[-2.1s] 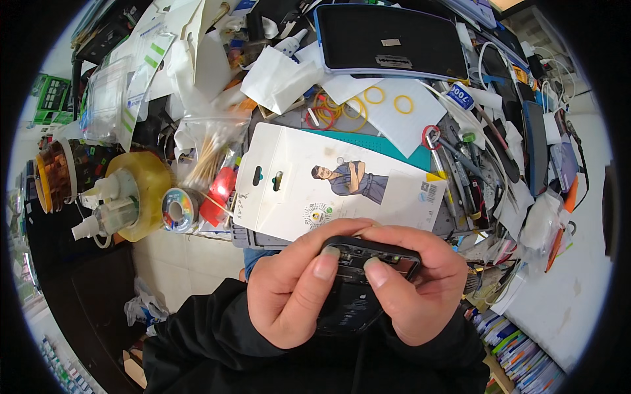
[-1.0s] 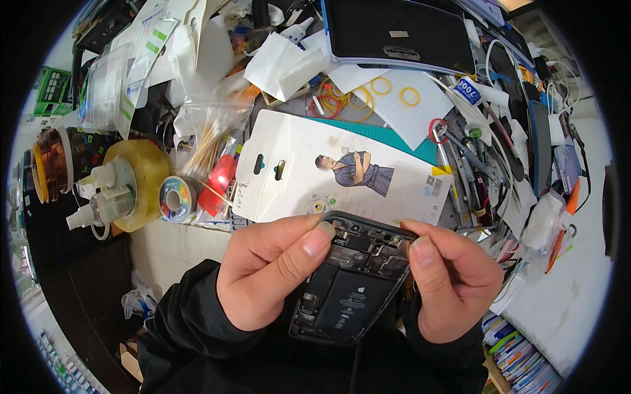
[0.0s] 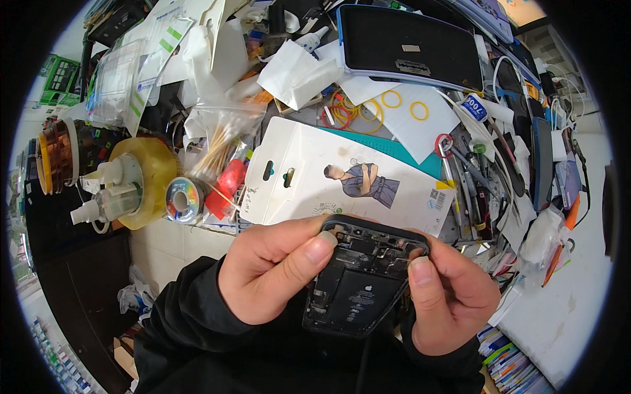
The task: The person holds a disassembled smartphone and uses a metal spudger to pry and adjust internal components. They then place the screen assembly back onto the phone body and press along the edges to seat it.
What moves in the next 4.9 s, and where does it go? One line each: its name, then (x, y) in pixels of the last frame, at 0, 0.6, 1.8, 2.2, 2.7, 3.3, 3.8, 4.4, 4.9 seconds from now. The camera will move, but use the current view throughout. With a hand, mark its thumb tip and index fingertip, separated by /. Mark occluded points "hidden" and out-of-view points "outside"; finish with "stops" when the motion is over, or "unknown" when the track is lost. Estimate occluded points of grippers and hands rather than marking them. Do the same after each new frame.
opened black smartphone body: (363, 277) (358, 275) (372, 249) (364, 258) (366, 256) (350, 249) (363, 245) (370, 234) (368, 226)
left hand: (324, 247)/(362, 225) (313, 259)/(344, 211) (328, 252)/(342, 198) (318, 235)/(336, 217) (314, 249)/(337, 214) (300, 229)/(317, 200) (316, 251)/(329, 196) (325, 270)/(316, 194) (323, 283)/(315, 205)
right hand: (412, 264)/(408, 230) (402, 270)/(404, 226) (412, 249)/(407, 214) (406, 258)/(401, 225) (406, 254)/(402, 218) (393, 268)/(384, 230) (406, 262)/(401, 221) (411, 251)/(409, 207) (411, 251)/(410, 208)

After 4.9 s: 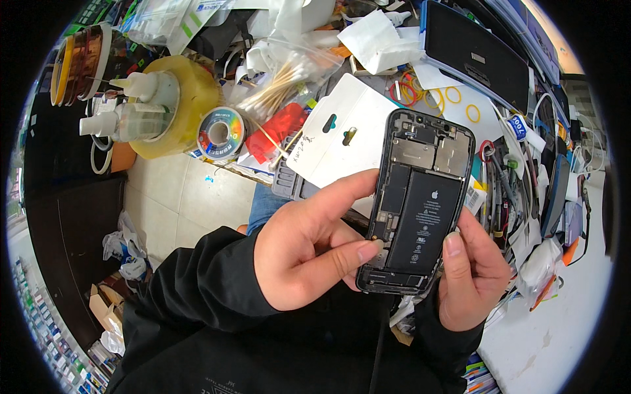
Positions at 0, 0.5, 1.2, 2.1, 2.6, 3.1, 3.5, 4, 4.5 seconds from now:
opened black smartphone body: (418, 203) (422, 193) (409, 186) (402, 181) (418, 185) (420, 183) (427, 188) (431, 193) (432, 193)
left hand: (364, 252)/(365, 171) (369, 270)/(380, 179) (364, 254)/(366, 182) (354, 261)/(369, 183) (365, 297)/(377, 185) (347, 280)/(376, 188) (342, 277)/(377, 194) (347, 270)/(385, 201) (344, 270)/(385, 203)
right hand: (452, 236)/(456, 196) (446, 245)/(447, 214) (438, 261)/(434, 210) (423, 294)/(438, 237) (443, 274)/(442, 223) (444, 273)/(448, 221) (441, 289)/(454, 239) (446, 299)/(457, 249) (452, 307)/(462, 253)

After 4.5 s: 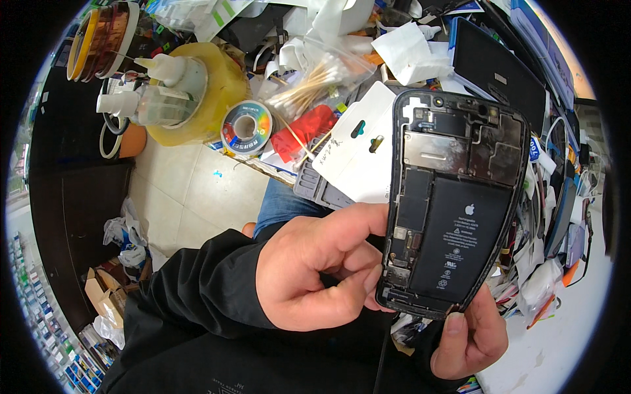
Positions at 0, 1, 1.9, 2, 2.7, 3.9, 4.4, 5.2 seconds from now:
opened black smartphone body: (452, 207) (430, 182) (429, 189) (429, 189) (422, 201) (429, 195) (434, 191) (431, 185)
left hand: (364, 276)/(408, 212) (375, 274)/(406, 209) (371, 286)/(404, 215) (371, 286)/(403, 215) (382, 291)/(407, 227) (419, 258)/(413, 148) (394, 217)/(447, 147) (376, 288)/(391, 282)
right hand: (460, 318)/(473, 266) (419, 287)/(501, 204) (410, 288)/(512, 203) (410, 288)/(508, 208) (397, 309)/(469, 223) (435, 286)/(452, 255) (562, 211)/(562, 207) (527, 247)/(535, 243)

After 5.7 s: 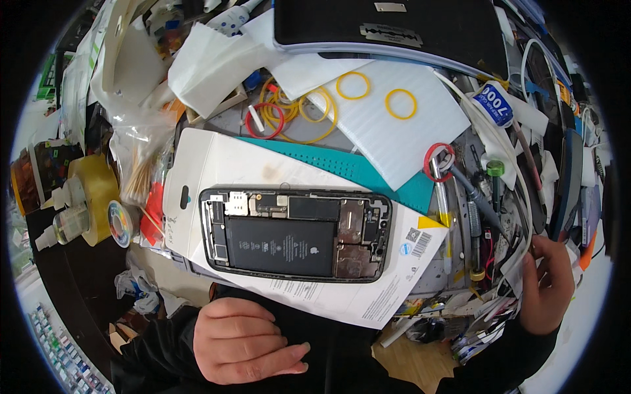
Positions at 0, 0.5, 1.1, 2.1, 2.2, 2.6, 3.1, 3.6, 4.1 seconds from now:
metal tweezers: (537, 258) (574, 288) (562, 280) (544, 234) (545, 238) (560, 307) (557, 332) (579, 301) (578, 293)
left hand: (305, 360)/(303, 350) (336, 369)/(346, 362) (344, 376)/(365, 373) (325, 377)/(336, 376) (319, 379)/(331, 377) (312, 376)/(329, 376) (231, 235)/(225, 214) (219, 211)/(213, 199) (220, 215)/(210, 203)
right hand: (532, 257)/(536, 250) (573, 283)/(574, 267) (575, 285)/(565, 261) (564, 237)/(541, 214) (568, 247)/(547, 223) (569, 319)/(565, 293) (561, 336)/(562, 320) (586, 301)/(583, 289) (584, 293)/(581, 283)

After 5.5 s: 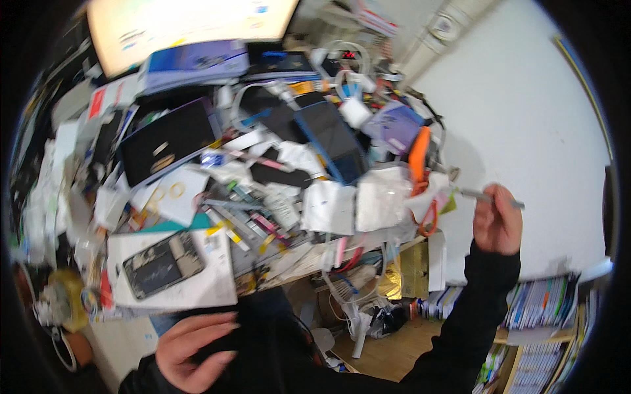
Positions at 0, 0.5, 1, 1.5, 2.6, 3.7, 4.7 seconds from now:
metal tweezers: (487, 198) (270, 317) (238, 309) hidden (230, 273) (241, 278) (216, 273)
small white cleaning cloth: (430, 197) (222, 321) (224, 310) (241, 315) (221, 265) (237, 272) (215, 273)
left hand: (227, 356)/(227, 326) (222, 330)/(235, 316) (224, 324)/(233, 309) (244, 330)/(238, 296) (234, 330)/(212, 298) (233, 328)/(213, 296) (227, 318)/(209, 285)
right hand: (501, 191)/(485, 190) (280, 339)/(273, 323) (236, 336)/(229, 311) (245, 336)/(240, 318) (229, 282)/(236, 276) (234, 291)/(235, 278) (214, 290)/(213, 279)

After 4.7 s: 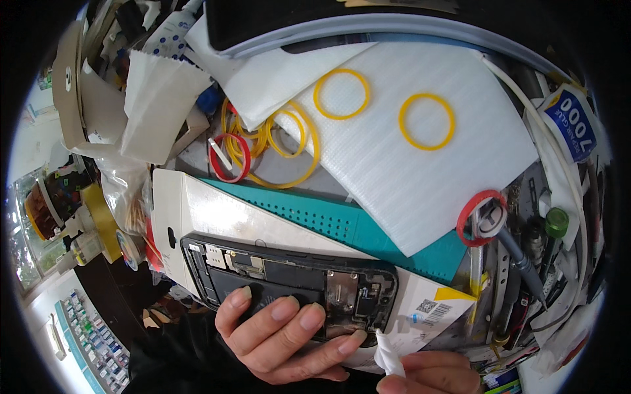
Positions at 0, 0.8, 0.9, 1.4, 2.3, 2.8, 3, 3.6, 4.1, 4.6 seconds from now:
metal tweezers: (392, 370) (384, 372) (392, 380) (385, 365) hidden hidden hidden (408, 374) stops
small white cleaning cloth: (388, 357) (378, 359) (387, 369) (379, 352) (518, 378) (584, 321) stops
left hand: (352, 382)/(359, 340) (353, 380)/(357, 342) (352, 379)/(358, 340) (352, 378)/(357, 339) (356, 369)/(363, 316) (354, 349)/(362, 317) (355, 350)/(362, 316) (354, 368)/(363, 315) (355, 367)/(364, 318) (357, 364)/(362, 319)

